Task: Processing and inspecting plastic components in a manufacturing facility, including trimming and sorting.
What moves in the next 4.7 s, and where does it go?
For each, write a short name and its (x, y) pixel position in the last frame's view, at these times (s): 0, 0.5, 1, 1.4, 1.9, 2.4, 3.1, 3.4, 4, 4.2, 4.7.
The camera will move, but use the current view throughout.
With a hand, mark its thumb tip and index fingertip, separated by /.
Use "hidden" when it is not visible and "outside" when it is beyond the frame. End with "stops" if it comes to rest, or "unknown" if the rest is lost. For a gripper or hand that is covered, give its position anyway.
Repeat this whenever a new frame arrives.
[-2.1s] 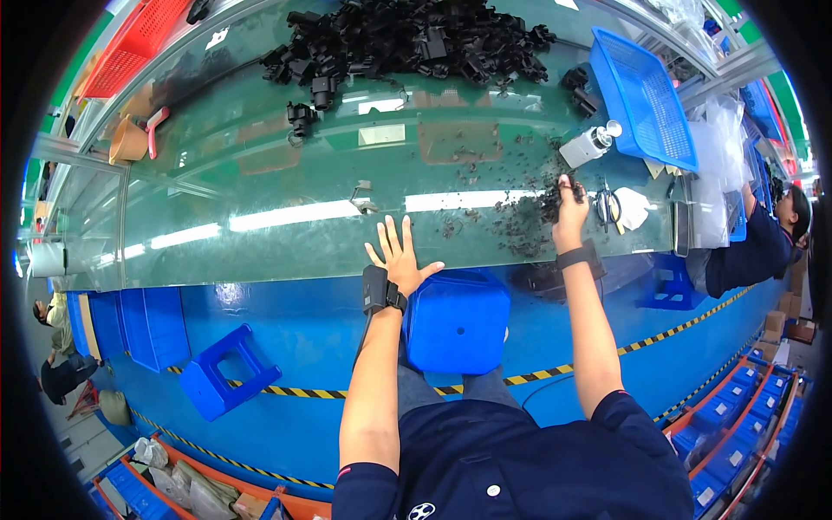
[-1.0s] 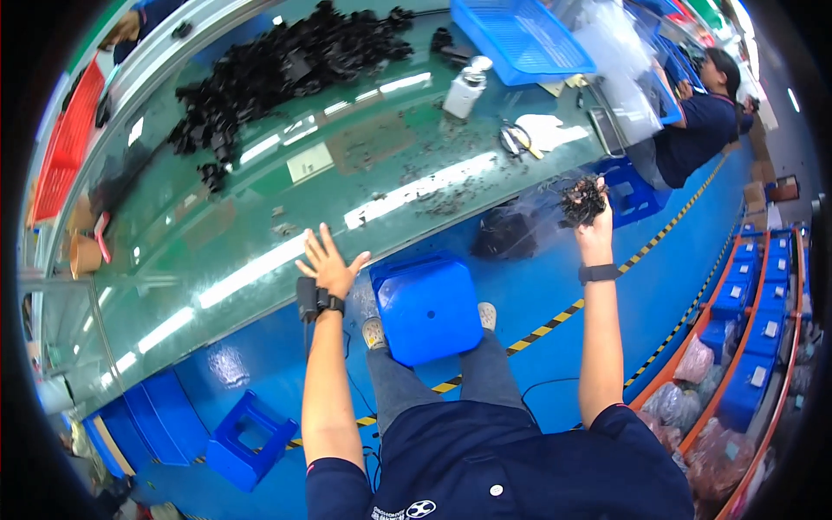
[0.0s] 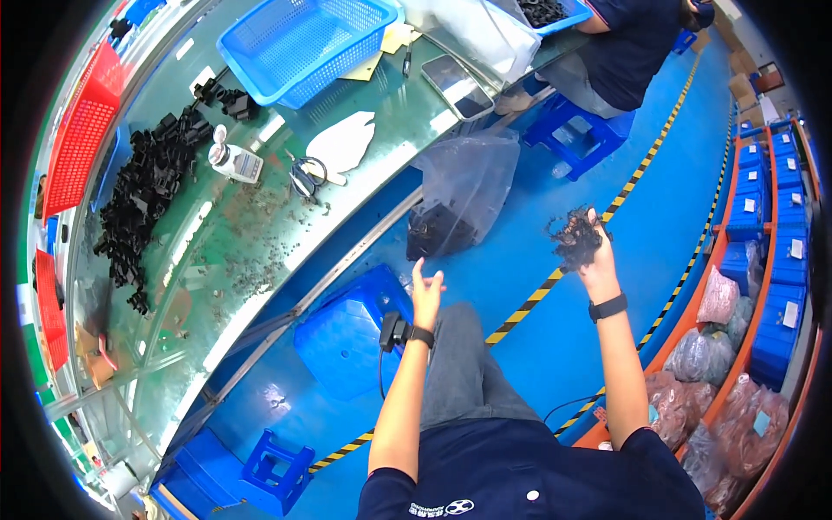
bunch of black plastic trimmings: (576, 240) (546, 230) (558, 216) (497, 208) (484, 244) hidden hidden hidden hidden hidden hidden
clear plastic waste bag: (459, 195) (459, 195) (473, 205) (460, 230) (457, 236) (464, 243) (467, 245) (472, 241) (473, 231) (471, 222) (473, 209)
left hand: (440, 275)/(422, 261) (450, 184)/(424, 169) (439, 184)/(443, 186) (445, 240)/(450, 244) (427, 232)/(435, 236) (425, 232)/(429, 233) (424, 240)/(427, 242) (424, 242)/(424, 241) (420, 237)/(417, 231) (417, 238)/(415, 232) (410, 232)/(408, 227)
right hand: (590, 209)/(580, 222) (561, 206)/(551, 217) (568, 193)/(559, 201) (495, 186)/(490, 191) (470, 241)/(475, 235) (488, 230)/(494, 235) (499, 217)/(511, 208) (514, 221)/(521, 199) (525, 212)/(529, 209) (529, 188)/(530, 195) (544, 177)/(537, 183)

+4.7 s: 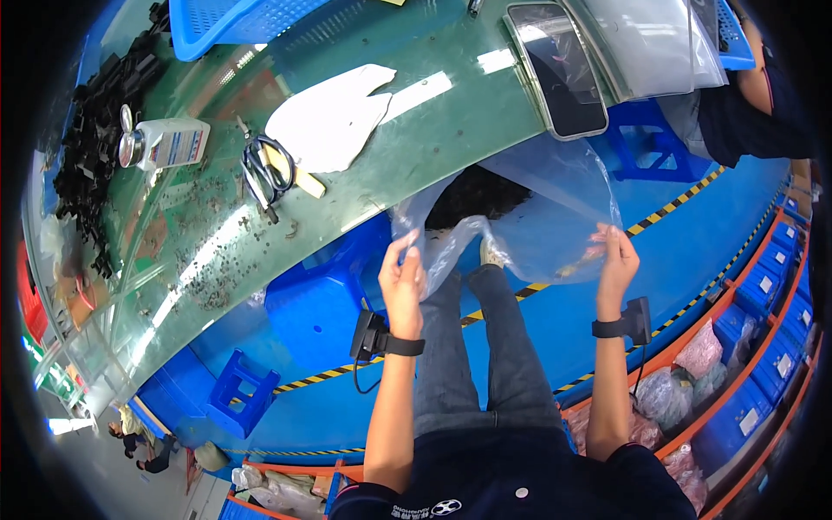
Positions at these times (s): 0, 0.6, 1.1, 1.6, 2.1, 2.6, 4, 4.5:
clear plastic waste bag: (507, 212) (508, 196) (510, 175) stops
left hand: (418, 249)/(417, 235) (423, 242)/(418, 224) (456, 346)/(451, 343) (459, 395)/(469, 390) (447, 368)/(453, 366) (389, 336)/(387, 341) (256, 366)/(248, 365) (188, 352)/(180, 345)
right hand: (614, 228)/(600, 225) (611, 224)/(600, 220) (586, 235)/(595, 224) (571, 293)/(569, 291) (563, 292)/(546, 290) (512, 268)/(496, 266) (473, 254)/(461, 251) (328, 201)/(334, 202)

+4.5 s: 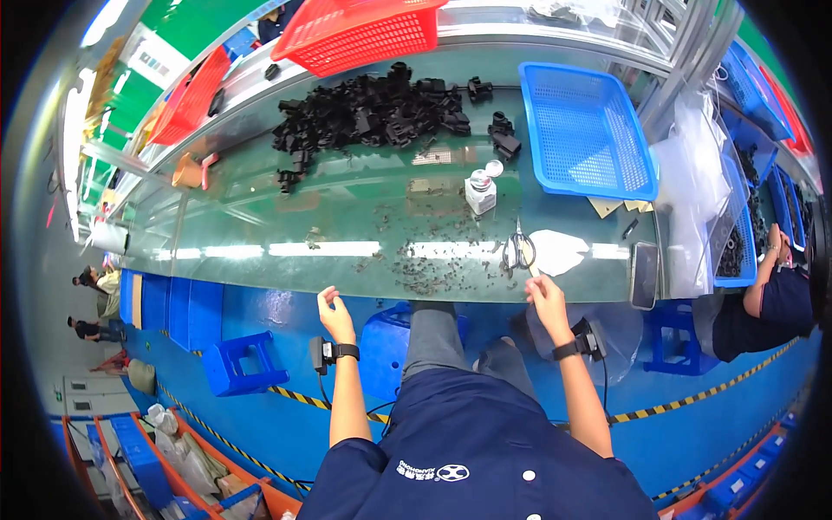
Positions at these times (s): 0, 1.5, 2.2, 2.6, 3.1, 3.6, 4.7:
wooden-handled trimming knife: (530, 261) hidden (557, 253) (565, 258) (583, 264) hidden hidden
white cloth: (556, 252) (592, 245) (577, 243) (584, 251) (596, 252) (601, 257) (556, 257)
blue plastic stool: (390, 348) (434, 324) (422, 320) (413, 319) (401, 316) (387, 313) (387, 313)
left hand: (335, 299)/(332, 289) (361, 368)/(372, 376) (366, 367)/(367, 367) (366, 361)/(369, 361) (365, 359)/(372, 361) (360, 343)/(368, 345) (222, 281)/(223, 266)
right hand: (530, 285)/(529, 287) (584, 260)/(582, 259) (576, 257)/(571, 259) (583, 264)/(577, 268) (602, 265)/(596, 269) (608, 268)/(603, 267) (475, 226)/(476, 223)

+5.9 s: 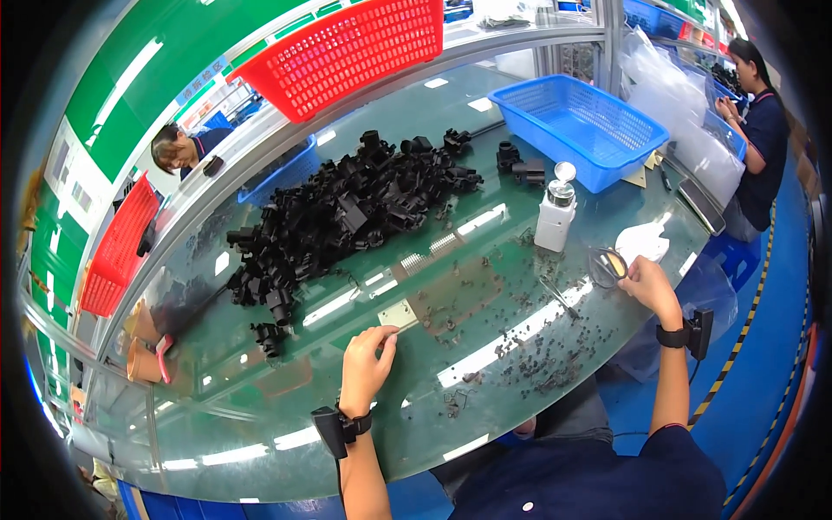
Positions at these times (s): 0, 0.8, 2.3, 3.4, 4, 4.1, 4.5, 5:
wooden-handled trimming knife: (616, 265) (607, 253) (362, 168) (360, 213) (390, 259) (373, 246) (311, 208) (333, 258)
heap of black plastic housings: (351, 211) (351, 211) (322, 228) (326, 229) (319, 233) (317, 234) (326, 233) (327, 234)
left hand: (393, 340)/(394, 332) (400, 342)/(399, 333) (418, 345)/(413, 332) (418, 348)/(413, 334) (418, 351)/(408, 332) stops
right hand: (624, 285)/(634, 277) (603, 244)/(609, 244) (372, 168)/(355, 169) (364, 208)/(359, 211) (390, 246)/(386, 245) (380, 233)/(368, 237) (318, 201)/(285, 195) (339, 250)/(334, 252)

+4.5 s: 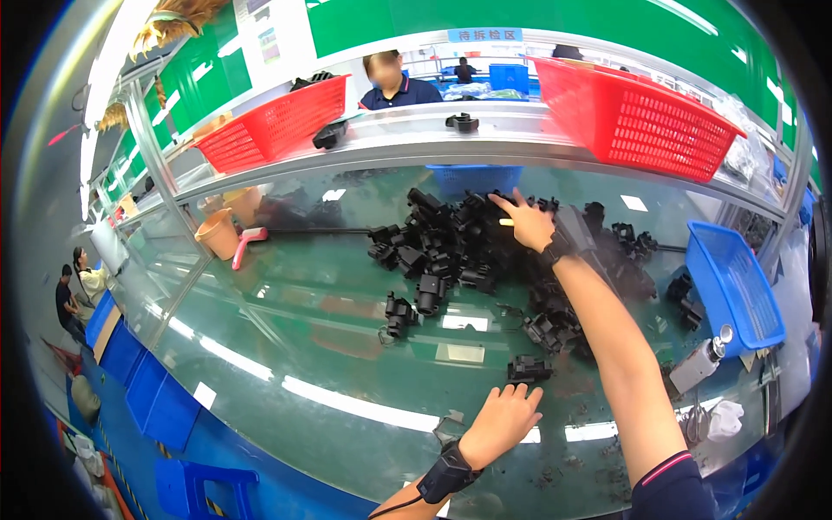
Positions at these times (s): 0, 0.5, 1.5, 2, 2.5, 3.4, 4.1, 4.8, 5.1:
wooden-handled trimming knife: (508, 222) (502, 281) (537, 224) (533, 237) (565, 302) (576, 318) (592, 360) (592, 333) (585, 340)
black plastic housing: (528, 369) (528, 369) (528, 369) (528, 369) (528, 369) (529, 367) (555, 386) (515, 379) (485, 366)
left hand: (537, 415)/(537, 392) (535, 410)/(536, 387) (536, 422)/(537, 398) (535, 418)/(536, 394) (536, 410)/(537, 388) (537, 406)/(540, 384) (533, 377)/(560, 359) (474, 357)/(521, 355) (474, 348)/(494, 336)
right hand: (518, 221)/(492, 195) (513, 278)/(506, 276) (546, 222)/(532, 201) (546, 233)/(534, 209) (574, 294)/(565, 276) (573, 320)/(577, 306) (566, 355)/(573, 371) (592, 315)/(560, 322) (572, 347)/(572, 336)

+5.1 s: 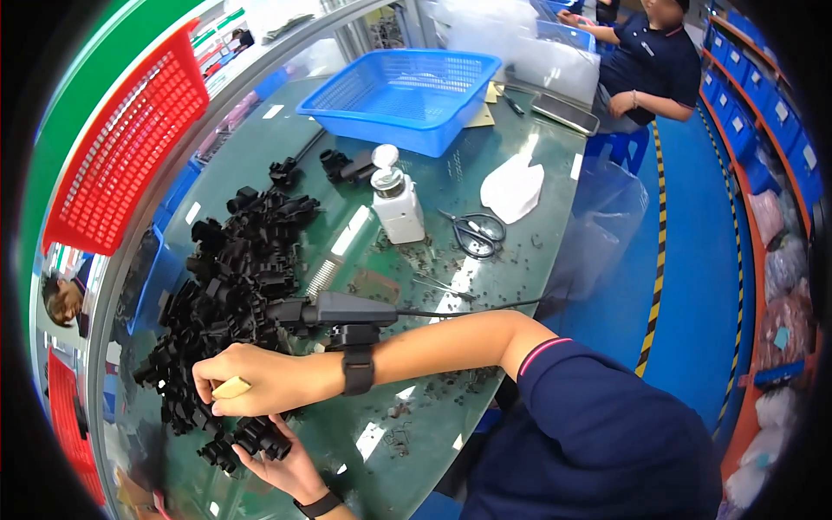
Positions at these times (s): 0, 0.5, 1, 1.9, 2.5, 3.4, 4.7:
wooden-handled trimming knife: (231, 389) (233, 410) (263, 396) (274, 404) (264, 400) (242, 372) (276, 402)
black plastic housing: (261, 438) (257, 452) (260, 444) (260, 446) (257, 450) (239, 448) (251, 450)
left hand: (235, 445)/(243, 413) (230, 463)/(235, 435) (236, 453)/(248, 419) (241, 450)/(247, 414) (246, 460)/(238, 419) (268, 459)/(216, 436) (262, 452)/(239, 416)
right hand: (224, 412)/(220, 401) (220, 427)/(222, 414) (251, 426)/(245, 422) (257, 430)/(255, 421) (251, 431)/(248, 426) (220, 393)/(223, 390) (266, 428)/(254, 426)

